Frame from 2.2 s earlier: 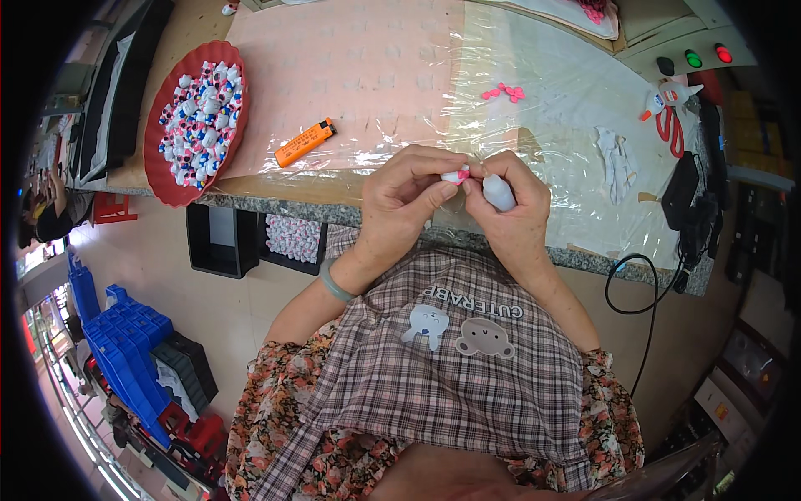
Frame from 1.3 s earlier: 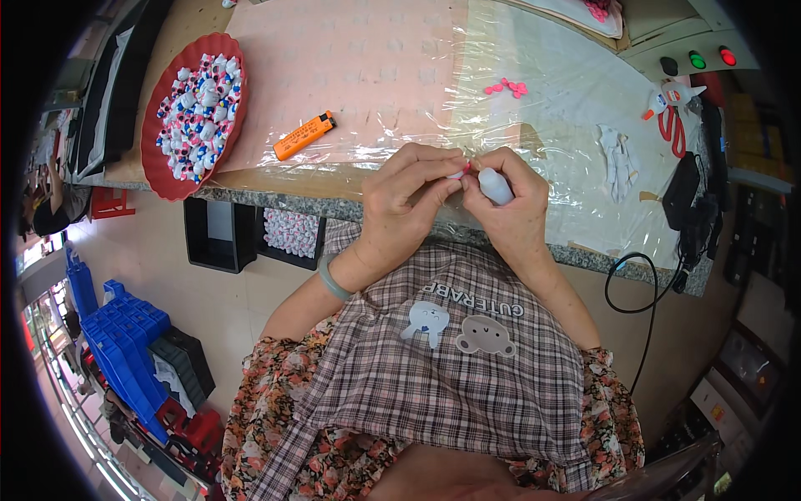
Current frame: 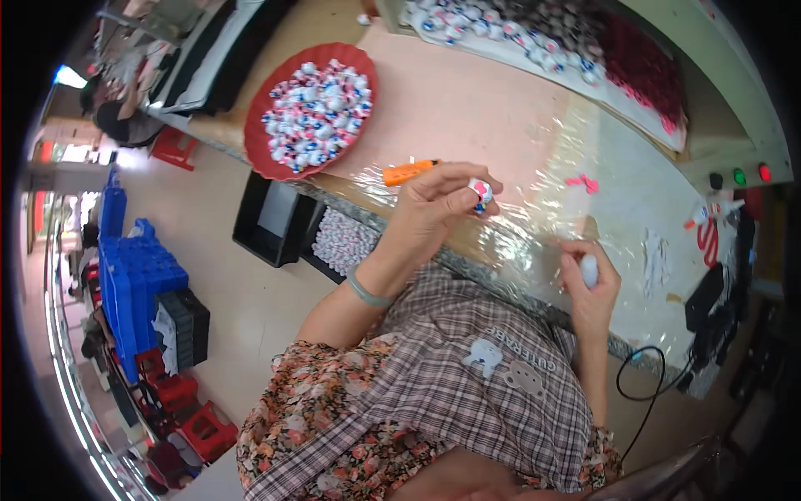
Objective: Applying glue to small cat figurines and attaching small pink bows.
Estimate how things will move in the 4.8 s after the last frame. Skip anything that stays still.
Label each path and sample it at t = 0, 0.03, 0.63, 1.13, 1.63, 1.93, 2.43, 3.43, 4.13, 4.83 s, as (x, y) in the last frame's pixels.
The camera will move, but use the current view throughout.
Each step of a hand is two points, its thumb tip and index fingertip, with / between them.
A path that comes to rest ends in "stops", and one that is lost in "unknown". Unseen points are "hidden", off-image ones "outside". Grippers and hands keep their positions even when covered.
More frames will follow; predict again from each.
translucent glue bottle: (588, 268) (589, 270) (582, 270) (581, 273) (591, 258) (613, 259) (618, 268) (604, 276) (605, 279) (598, 277)
white and blue cat figurine: (481, 195) (459, 179) hidden hidden hidden hidden hidden hidden hidden hidden
white and blue cat figurine: hidden hidden hidden hidden (539, 203) (542, 227) (540, 234) stops
small pink bow: (484, 200) (465, 185) hidden hidden hidden hidden hidden hidden hidden hidden
left hand: (471, 195)/(483, 172) (452, 181)/(460, 155) (432, 80)/(439, 58) (449, 42)/(439, 26) (538, 212)/(550, 186) (533, 227)/(550, 203) (533, 238)/(548, 216) (534, 247)/(547, 225) stops
right hand: (563, 256)/(563, 245) (563, 257)/(564, 247) (558, 259)/(561, 253) (559, 262)/(561, 255) (584, 259)/(590, 240) (597, 256)/(611, 236) (620, 273)/(636, 235) (597, 280)/(623, 245) (597, 285)/(625, 253) (580, 279)/(616, 251)

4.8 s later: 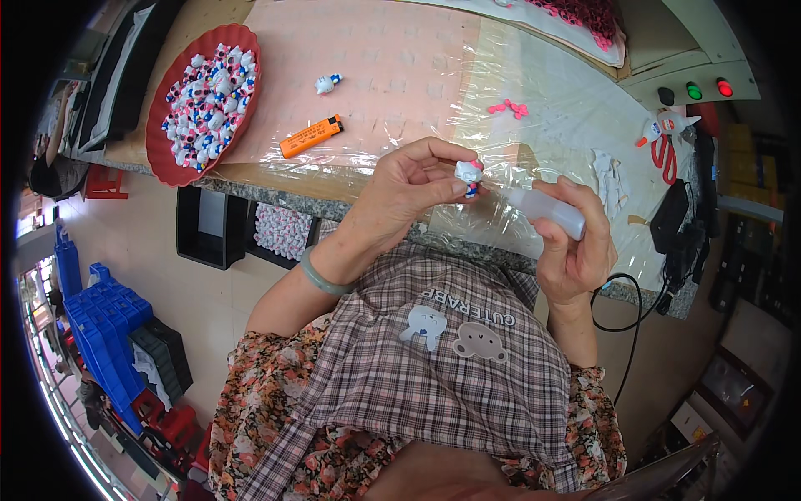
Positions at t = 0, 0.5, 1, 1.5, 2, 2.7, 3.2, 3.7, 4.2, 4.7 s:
translucent glue bottle: (548, 210) (558, 207) (554, 211) (553, 208) (582, 176) (499, 112) (528, 164) (516, 181) (507, 192) (499, 186)
white and blue cat figurine: (469, 177) (471, 179) (466, 178) (470, 178) (452, 172) (441, 173) (447, 169) (458, 180) (455, 180) (450, 174)
small pink bow: hidden hidden hidden hidden hidden hidden (481, 170) (461, 188) (465, 181) (460, 174)
left hand: (464, 183)/(475, 159) (464, 183)/(478, 158) (458, 180)/(474, 157) (458, 180)/(478, 155) (441, 174)/(457, 149) (430, 174)/(446, 151) (438, 174)/(451, 147) (450, 191)/(461, 162) (456, 191)/(462, 166) (449, 183)/(455, 160)
right hand: (527, 216)/(565, 179) (554, 214)/(576, 174) (535, 217)/(570, 180) (548, 212)/(571, 173) (570, 177)/(584, 156) (496, 110)/(500, 100) (490, 172)/(487, 165) (475, 186)/(487, 176) (465, 188)/(484, 175) (459, 183)/(471, 171)

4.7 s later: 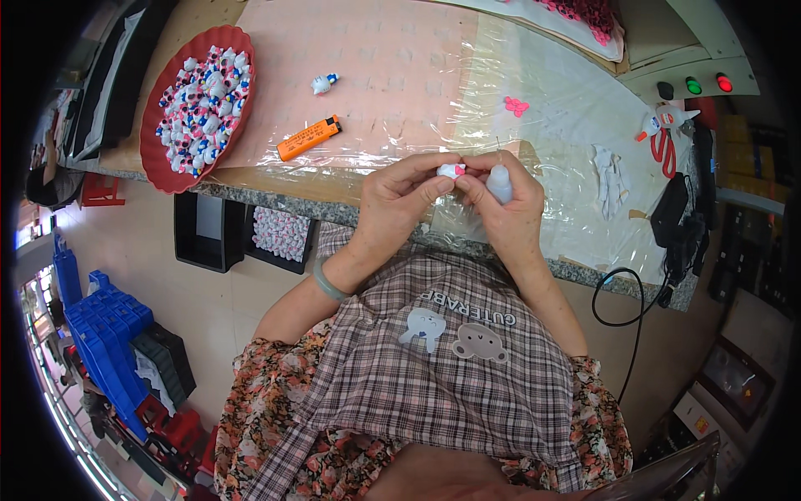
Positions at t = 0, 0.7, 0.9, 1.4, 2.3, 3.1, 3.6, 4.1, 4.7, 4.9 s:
translucent glue bottle: (499, 183) (493, 192) (492, 185) (502, 181) (513, 187) (527, 188) (567, 172) (574, 188) (560, 196) (558, 197)
white and blue cat figurine: (324, 84) (324, 84) (324, 84) (324, 84) (324, 84) (429, 142) (451, 166) (462, 175) (463, 182) (464, 184)
left hand: (448, 181)/(454, 157) (449, 188)/(457, 165) (448, 183)/(455, 161) (451, 184)/(458, 163) (268, 82)/(267, 58) (422, 156)/(427, 115) (449, 179)/(454, 130) (455, 186)/(466, 149) (458, 191)/(469, 159) (460, 193)/(469, 164)
right hand: (459, 181)/(470, 168) (462, 185)/(472, 174) (462, 181)/(472, 170) (463, 178)/(473, 169) (480, 180)/(483, 172) (518, 188)/(522, 160) (551, 178)/(570, 146) (580, 191)/(589, 144) (561, 205)/(576, 155) (559, 207)/(576, 159)

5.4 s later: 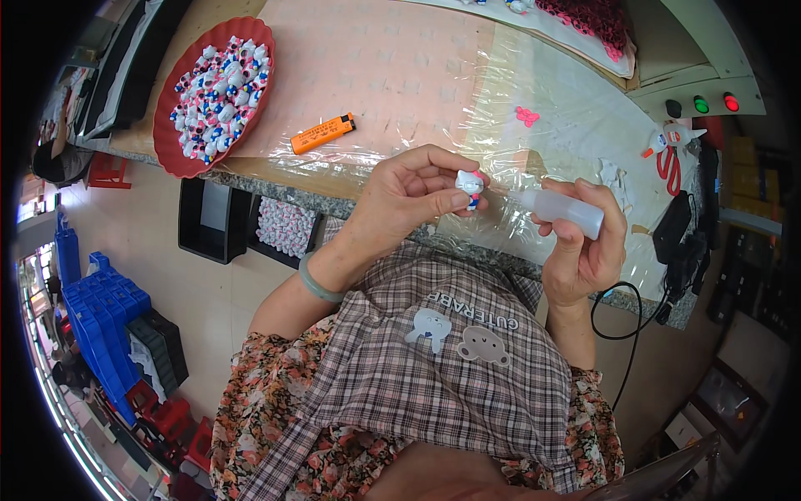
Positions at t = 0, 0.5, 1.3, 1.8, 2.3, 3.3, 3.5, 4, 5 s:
translucent glue bottle: (564, 210) (570, 206) (560, 210) (561, 204) (590, 165) (535, 122) (532, 120) (560, 144) (532, 187)
white and blue cat figurine: (471, 187) (470, 185) (467, 180) (470, 183) (459, 178) (454, 176) (456, 177) (458, 177) (470, 184)
small pink bow: hidden hidden hidden hidden hidden hidden hidden (526, 139) (476, 194)
left hand: (464, 193)/(474, 166) (464, 188)/(476, 164) (459, 183)/(473, 159) (463, 185)/(478, 161) (451, 181)/(466, 158) (448, 178)/(462, 158) (449, 180)/(464, 158) (451, 179)/(465, 157) (462, 196)/(473, 164)
right hand: (560, 220)/(583, 178) (567, 208)/(587, 174) (557, 216)/(580, 177) (558, 211)/(579, 168) (571, 165)/(587, 151) (531, 125)/(531, 112) (533, 127)/(532, 111) (531, 138)/(526, 140) (490, 195)/(509, 183)

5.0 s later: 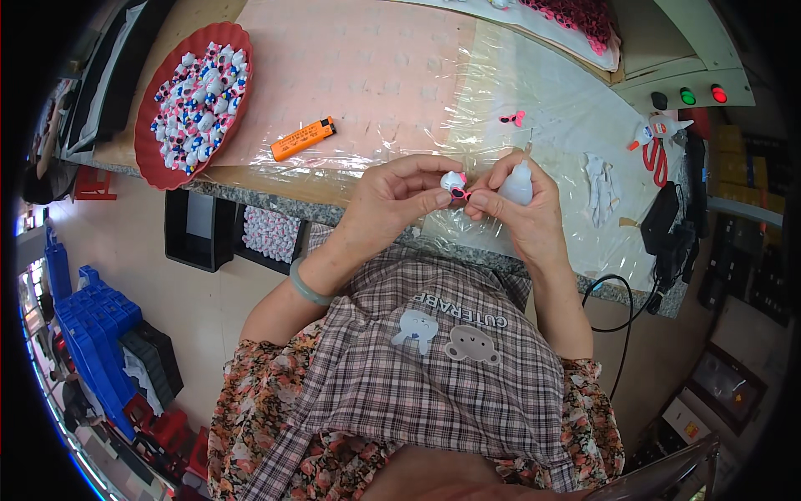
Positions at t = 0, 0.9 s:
translucent glue bottle: (517, 185) (502, 202)
right hand: (474, 195)/(493, 182) (460, 197)/(477, 181)

